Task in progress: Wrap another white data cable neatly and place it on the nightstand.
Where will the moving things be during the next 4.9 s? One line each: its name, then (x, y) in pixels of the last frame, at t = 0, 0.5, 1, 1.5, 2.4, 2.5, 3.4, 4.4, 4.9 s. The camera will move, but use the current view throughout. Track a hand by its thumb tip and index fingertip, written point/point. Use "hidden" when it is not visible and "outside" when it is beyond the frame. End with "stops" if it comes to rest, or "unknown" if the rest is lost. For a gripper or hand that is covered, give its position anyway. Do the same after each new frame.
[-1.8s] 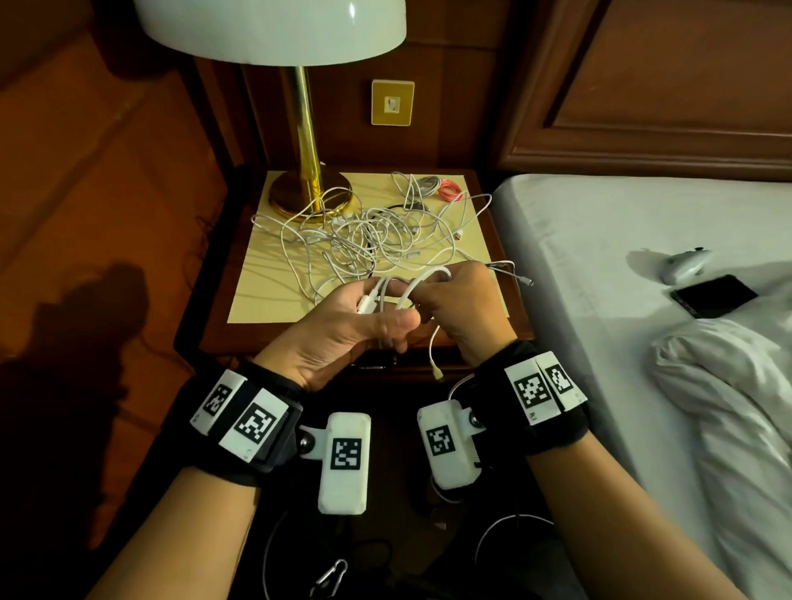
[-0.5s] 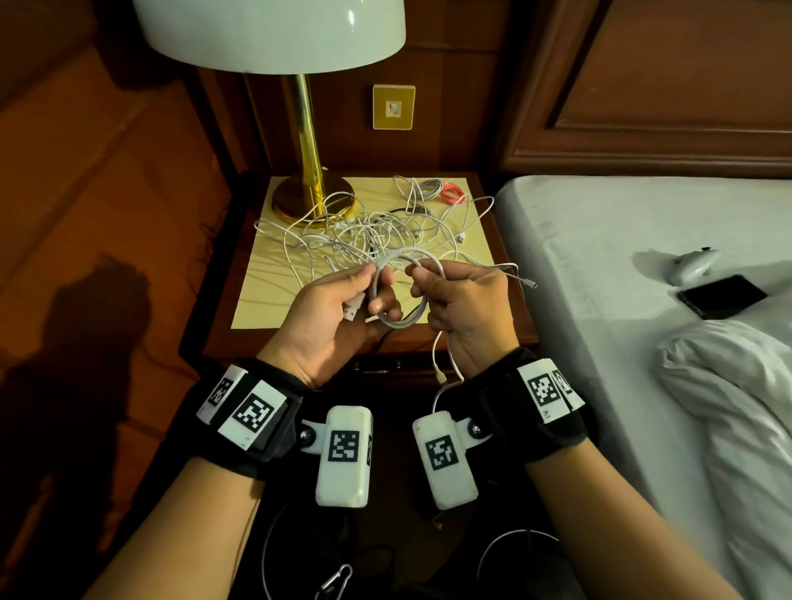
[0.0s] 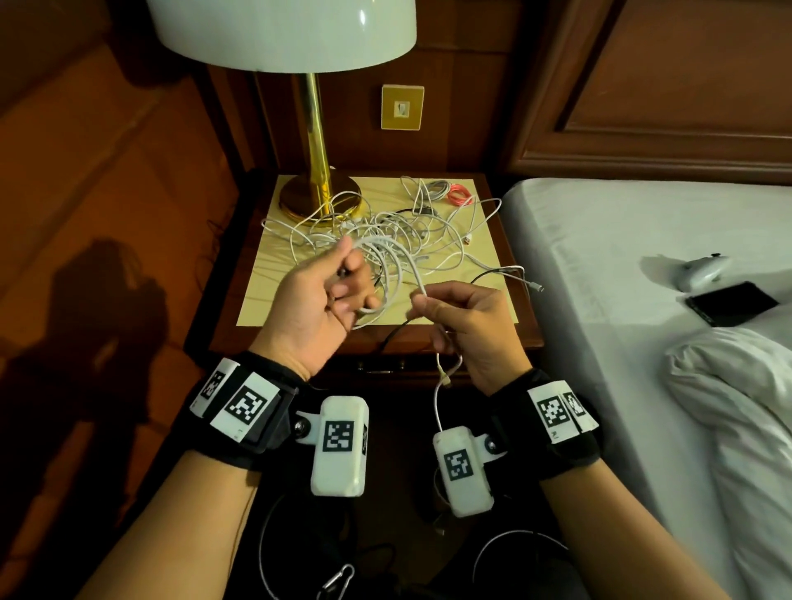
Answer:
white data cable: (384, 275) (345, 251) (411, 305) (343, 261) (422, 318) (415, 310) (405, 298) (349, 282) (380, 290)
left hand: (348, 237)/(355, 266) (305, 220)/(329, 237) (398, 268)/(414, 303) (296, 233)/(316, 251) (402, 291)/(423, 311) (387, 283)/(404, 296) (393, 280)/(409, 298) (318, 259)/(334, 274) (372, 274)/(382, 293)
right hand: (416, 299)/(418, 300) (408, 330)/(424, 337) (421, 271)/(434, 279) (440, 323)/(453, 325) (434, 271)/(448, 286) (436, 273)/(452, 289) (419, 286)/(420, 310) (459, 326)/(467, 330) (399, 336)/(402, 351)

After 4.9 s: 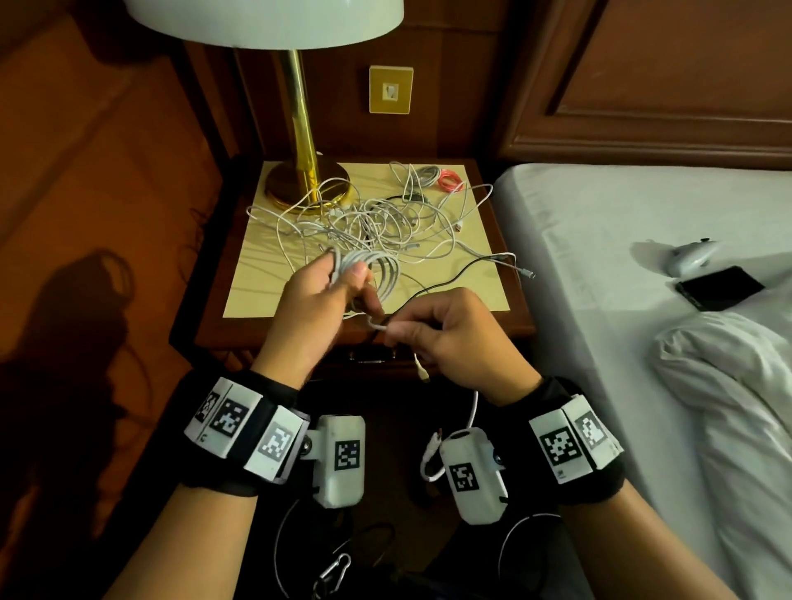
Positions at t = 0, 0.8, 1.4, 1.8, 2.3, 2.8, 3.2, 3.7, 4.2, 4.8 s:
white data cable: (368, 278) (368, 315) (356, 283) (392, 339) (385, 355) (404, 347) (404, 336) (415, 370) (415, 330) (417, 332)
left hand: (359, 262)/(370, 281) (343, 283)/(357, 299) (361, 270)/(362, 284) (387, 297)/(392, 319) (394, 296)/(383, 336) (404, 337)/(407, 322) (387, 331)/(392, 310) (402, 365)/(415, 330) (396, 326)/(396, 292) (399, 320)/(390, 295)
right hand: (389, 325)/(392, 340) (442, 316)/(449, 324) (371, 369)/(374, 383) (398, 349)/(411, 290) (370, 354)/(384, 351) (408, 336)/(411, 345) (411, 336)/(410, 342) (436, 337)/(441, 330) (423, 323)/(414, 314) (427, 339)/(417, 331)

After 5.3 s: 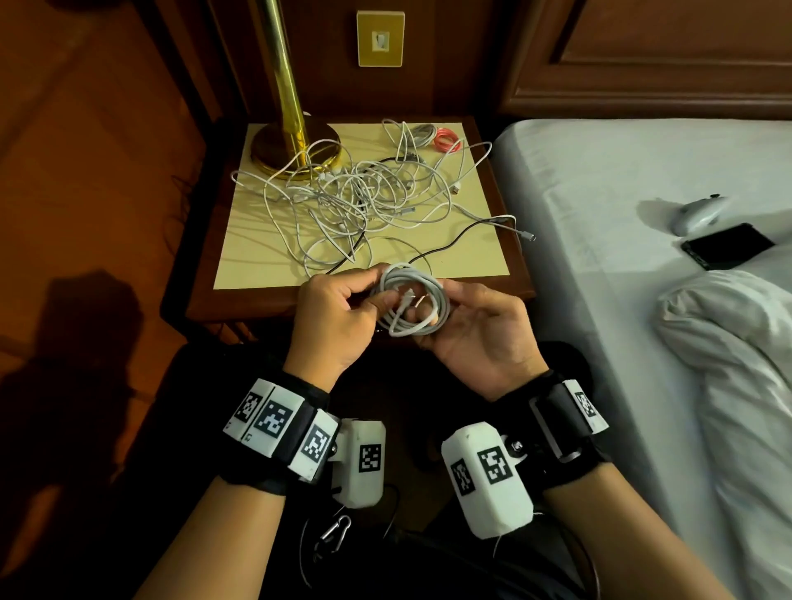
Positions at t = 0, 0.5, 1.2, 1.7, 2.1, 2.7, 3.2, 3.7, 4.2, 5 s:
white data cable: (412, 301) (379, 278) (403, 288) (395, 301) (397, 306) (406, 302) (400, 297) (409, 301) (399, 303) (384, 319)
left hand: (393, 291)/(388, 261) (362, 266)/(345, 243) (389, 292)/(401, 286) (374, 296)/(388, 280) (379, 296)/(388, 286) (388, 292)/(400, 282) (380, 290)/(387, 271) (403, 292)/(403, 290) (386, 302)/(390, 304) (386, 338)/(398, 315)
right hand: (444, 287)/(401, 285) (420, 311)/(422, 318) (424, 288)/(410, 289) (396, 308)/(387, 300) (402, 324)/(394, 318) (407, 325)/(402, 309) (394, 321)/(395, 310) (394, 315)/(397, 301) (411, 306)/(417, 307) (407, 306)/(407, 314)

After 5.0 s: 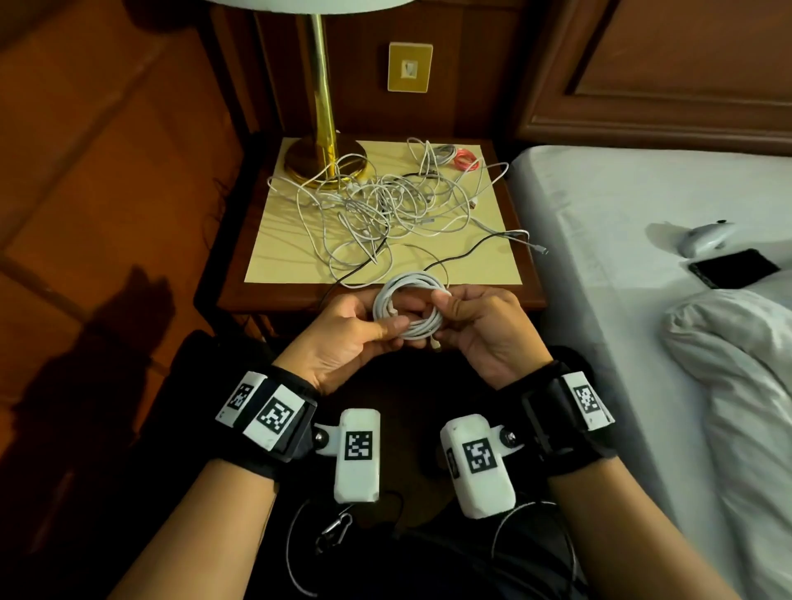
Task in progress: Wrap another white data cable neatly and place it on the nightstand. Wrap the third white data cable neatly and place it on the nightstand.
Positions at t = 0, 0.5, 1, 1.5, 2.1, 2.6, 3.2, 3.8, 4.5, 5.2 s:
white data cable: (410, 306) (421, 286) (516, 217) (523, 204) (496, 201) (490, 203) (487, 195) stops
white data cable: hidden hidden hidden hidden hidden (436, 183) (454, 26) outside outside (454, 166)
tangled pile of white cables: (377, 210) (377, 210) (418, 184) (386, 192) (373, 194) (372, 201) stops
left hand: (410, 322)/(422, 304) (401, 283)/(399, 275) (410, 182)/(413, 175) (473, 206)/(473, 169) (453, 203)/(432, 189) (437, 208)/(435, 207) (433, 30)/(434, 39) outside outside (436, 146)/(437, 167)
right hand: (430, 296)/(429, 304) (434, 283)/(442, 282) (530, 214)/(529, 215) (541, 194)/(544, 193) (512, 198)/(510, 207) (501, 205)/(503, 210) (499, 117)/(498, 120) (468, 13)/(470, 34) outside (443, 195)/(460, 198)

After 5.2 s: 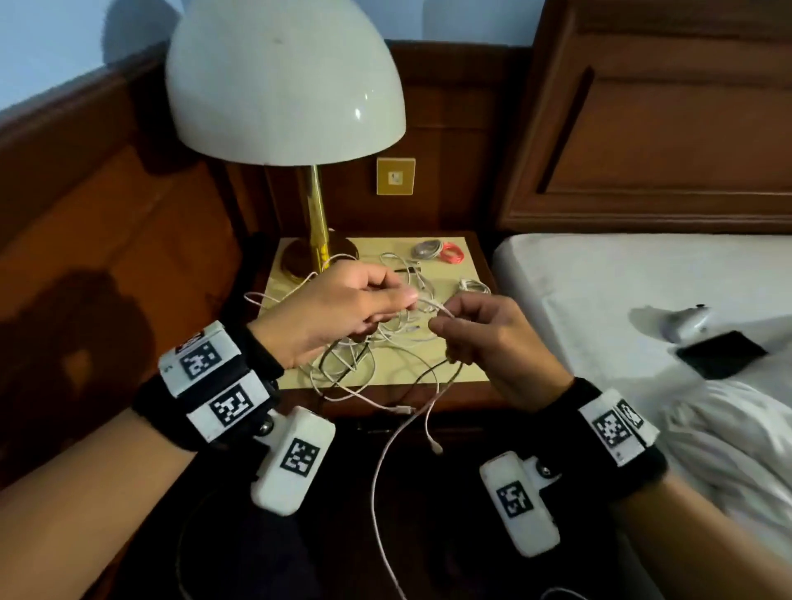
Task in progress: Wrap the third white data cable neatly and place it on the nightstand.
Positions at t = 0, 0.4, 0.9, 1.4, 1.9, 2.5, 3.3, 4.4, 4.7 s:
white data cable: (433, 306) (403, 342) (380, 313) (353, 407) (397, 400) (394, 416) (368, 375) (352, 402) (315, 363)
left hand: (415, 291)/(418, 308) (300, 337)/(296, 347) (260, 316)/(276, 302) (318, 321)/(339, 325) (363, 364)/(384, 399) (375, 382)/(375, 417) (342, 353)/(364, 368) (329, 366)/(321, 395) (275, 348)/(280, 368)
right hand: (425, 331)/(441, 333) (510, 361)/(531, 365) (482, 393)/(493, 397) (426, 430)/(427, 451) (470, 369)/(463, 391) (501, 368)/(492, 386) (402, 441)/(412, 456) (426, 413)/(437, 416) (432, 407)/(442, 409)

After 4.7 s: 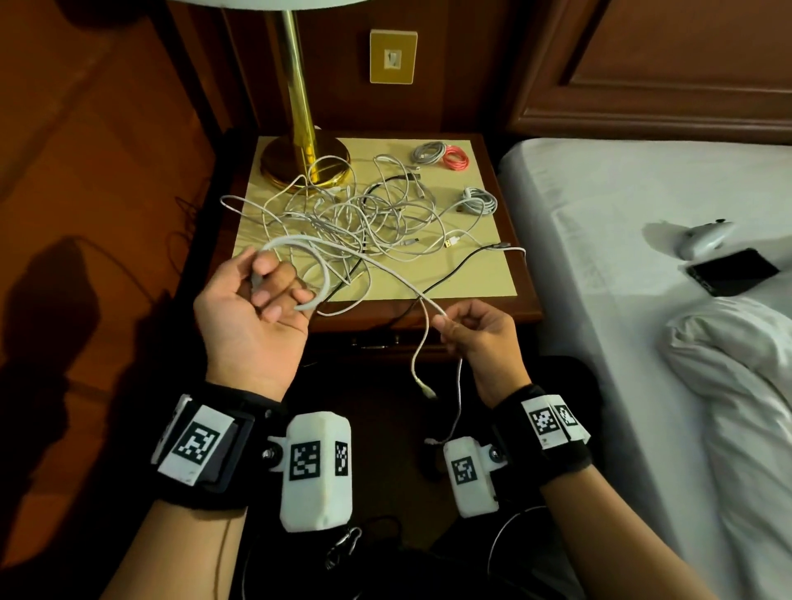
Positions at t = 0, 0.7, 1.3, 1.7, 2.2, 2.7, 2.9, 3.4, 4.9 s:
white data cable: (303, 270) (373, 324) (379, 325) (313, 269) (380, 317) (388, 334) (384, 330) (391, 331) (396, 319)
left hand: (255, 250)/(261, 271) (358, 292)/(378, 313) (351, 285)/(361, 314) (275, 253)/(291, 261) (365, 297)/(385, 321) (369, 300)/(374, 323) (369, 298)/(357, 321) (380, 296)/(366, 324) (381, 288)/(388, 310)
right hand: (433, 321)/(444, 322) (404, 327)/(402, 347) (428, 307)/(435, 321) (421, 339)/(427, 349) (402, 305)/(404, 326) (426, 321)/(424, 333) (427, 337)/(424, 341) (414, 338)/(410, 333) (411, 345)/(412, 350)

